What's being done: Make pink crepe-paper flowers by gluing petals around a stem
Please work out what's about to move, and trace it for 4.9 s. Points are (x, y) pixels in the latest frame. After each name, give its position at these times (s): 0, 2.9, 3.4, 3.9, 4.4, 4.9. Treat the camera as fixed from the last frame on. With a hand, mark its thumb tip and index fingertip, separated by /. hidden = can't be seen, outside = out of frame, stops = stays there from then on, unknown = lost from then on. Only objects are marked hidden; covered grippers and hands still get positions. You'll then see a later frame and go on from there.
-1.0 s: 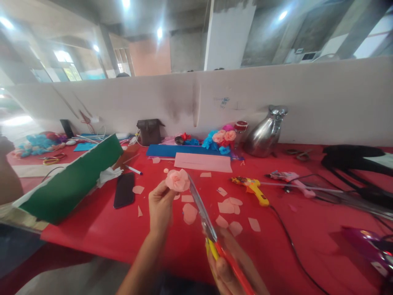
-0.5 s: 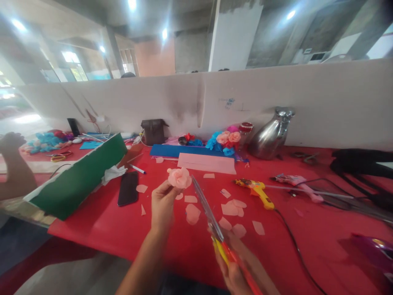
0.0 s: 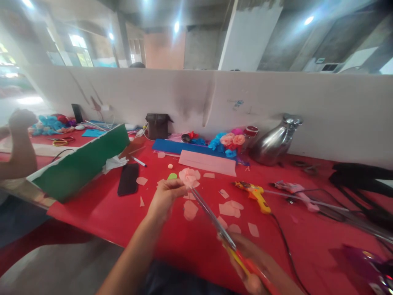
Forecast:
pink crepe-paper flower: (190, 177) (196, 186) (196, 187) (194, 185) (196, 172) (197, 178)
scissors with yellow and red handles: (230, 242) (240, 242) (240, 240) (242, 247) (231, 201) (235, 195)
left hand: (191, 187)/(188, 186) (195, 196)/(192, 196) (195, 197)/(192, 197) (193, 193)/(192, 192) (196, 176)/(197, 173) (197, 180)/(200, 178)
right hand: (238, 269)/(221, 235) (251, 268)/(233, 236) (252, 267)/(234, 237) (253, 269)/(235, 241) (236, 212)/(229, 197) (209, 171)/(201, 174)

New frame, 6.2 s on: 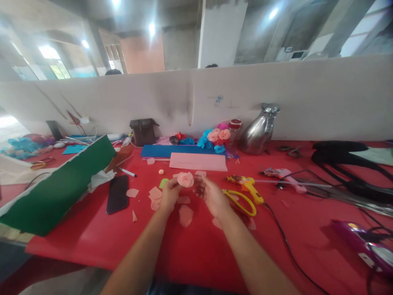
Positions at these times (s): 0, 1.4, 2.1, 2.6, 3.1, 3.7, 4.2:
pink crepe-paper flower: (185, 179) (179, 178) (182, 178) (188, 182) (188, 183) (188, 183) (191, 187)
left hand: (186, 184)/(188, 184) (184, 186)/(182, 183) (188, 187)/(186, 185) (191, 191)/(192, 186) (191, 192)/(191, 186) (191, 194)/(191, 186) (190, 190)/(192, 183)
right hand: (201, 175)/(194, 178) (200, 178)/(197, 178) (194, 184)/(194, 183) (196, 186)/(195, 186) (199, 189)/(191, 187) (195, 193)/(189, 188) (200, 177)/(195, 183)

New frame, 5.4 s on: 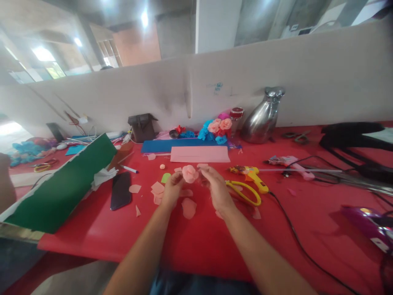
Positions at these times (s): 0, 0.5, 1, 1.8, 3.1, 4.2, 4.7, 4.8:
pink crepe-paper flower: (190, 174) (193, 171) (194, 172) (195, 172) (186, 169) (179, 165) (187, 168) (190, 170)
small pink crepe-paper strip: (187, 193) (187, 193) (187, 193) (187, 193) (187, 193) (190, 183) (189, 177) (188, 180)
left hand: (188, 178)/(189, 174) (187, 178)/(190, 178) (187, 179)/(191, 177) (188, 179)/(191, 177) (190, 177)/(189, 177) (180, 171)/(180, 170) (184, 176)/(185, 175) (184, 179)/(187, 176)
right hand: (203, 170)/(201, 173) (198, 180)/(197, 174) (199, 180)/(197, 175) (198, 180)/(199, 173) (189, 180)/(188, 180) (192, 183)/(191, 181) (191, 180)/(189, 183) (192, 183)/(193, 189)

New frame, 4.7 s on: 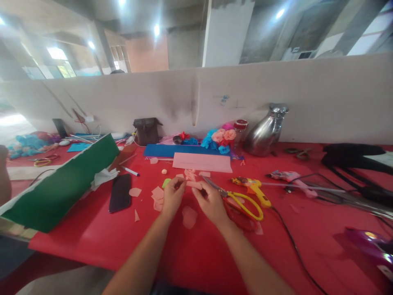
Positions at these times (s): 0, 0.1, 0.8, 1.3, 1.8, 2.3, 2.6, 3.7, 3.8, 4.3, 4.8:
pink crepe-paper flower: (190, 175) (192, 177) (196, 181) (195, 181) (188, 176) (192, 180) (192, 181) (194, 182) (194, 181) (197, 178) (198, 179)
left hand: (186, 183)/(188, 182) (186, 186)/(189, 183) (191, 186)/(193, 187) (191, 184)/(191, 189) (187, 181)/(185, 183) (192, 186)/(191, 182) (193, 187)/(190, 183) (193, 186)/(195, 187) (193, 186)/(195, 186) (192, 186)/(193, 184) (188, 185)/(187, 184)
right hand: (194, 188)/(192, 191) (195, 191)/(195, 197) (199, 190)/(199, 194) (198, 187)/(199, 191) (203, 190)/(203, 199) (195, 186)/(192, 183) (194, 187)/(192, 187) (194, 187)/(191, 186) (193, 187)/(191, 185) (194, 186)/(193, 185) (195, 185)/(195, 188)

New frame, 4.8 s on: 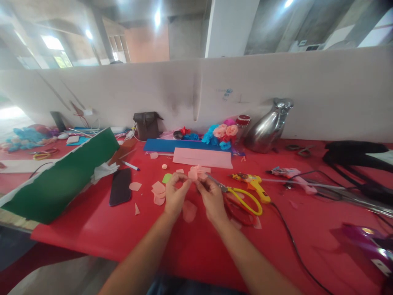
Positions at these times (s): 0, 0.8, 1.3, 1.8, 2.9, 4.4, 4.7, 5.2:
pink crepe-paper flower: (199, 174) (203, 171) (205, 170) (250, 160) (228, 161) (200, 169) (199, 170) (197, 172)
pink crepe-paper petal: (193, 175) (191, 173) (182, 170) hidden (193, 180) stops
left hand: (189, 180)/(188, 179) (189, 181)/(186, 182) (180, 177)/(176, 182) unknown
right hand: (196, 180)/(196, 183) (198, 179)/(200, 183) (200, 178)/(202, 182) (238, 166)/(241, 170) (220, 169)/(223, 170) (199, 179)/(200, 183) (199, 180)/(200, 184) (197, 182)/(198, 186)

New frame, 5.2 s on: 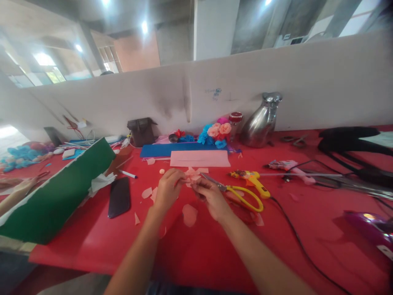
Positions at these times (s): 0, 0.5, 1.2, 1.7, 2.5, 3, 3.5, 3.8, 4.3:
left hand: (182, 178)/(185, 181) (182, 178)/(187, 181) (186, 184)/(186, 183) stops

